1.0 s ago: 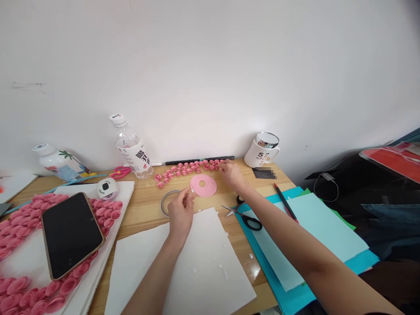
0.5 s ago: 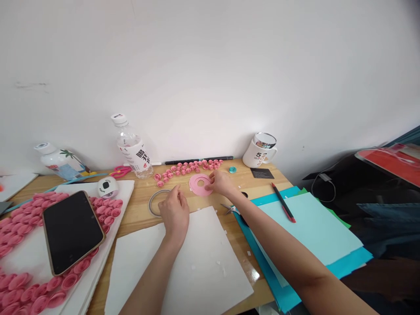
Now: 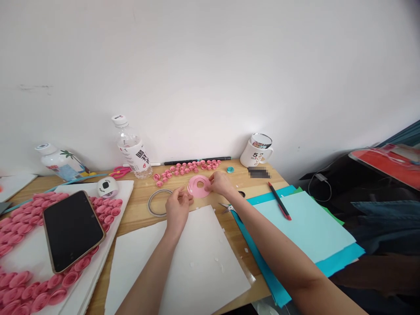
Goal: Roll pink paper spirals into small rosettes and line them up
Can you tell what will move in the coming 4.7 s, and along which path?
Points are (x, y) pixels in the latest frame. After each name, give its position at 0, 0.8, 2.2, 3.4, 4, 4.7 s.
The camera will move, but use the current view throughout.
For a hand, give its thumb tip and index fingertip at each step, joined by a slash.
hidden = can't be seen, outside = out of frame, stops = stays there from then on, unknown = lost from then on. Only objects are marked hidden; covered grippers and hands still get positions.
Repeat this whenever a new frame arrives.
pink paper spiral: (199, 187) (200, 193) (209, 211) stops
left hand: (192, 194)/(191, 186) (199, 187)/(202, 189) (207, 192)/(208, 191) (208, 193)/(208, 196) stops
right hand: (212, 188)/(214, 182) (217, 183)/(211, 184) (217, 193)/(210, 187) (217, 191)/(210, 192) (216, 191)/(209, 192) (216, 193)/(213, 186)

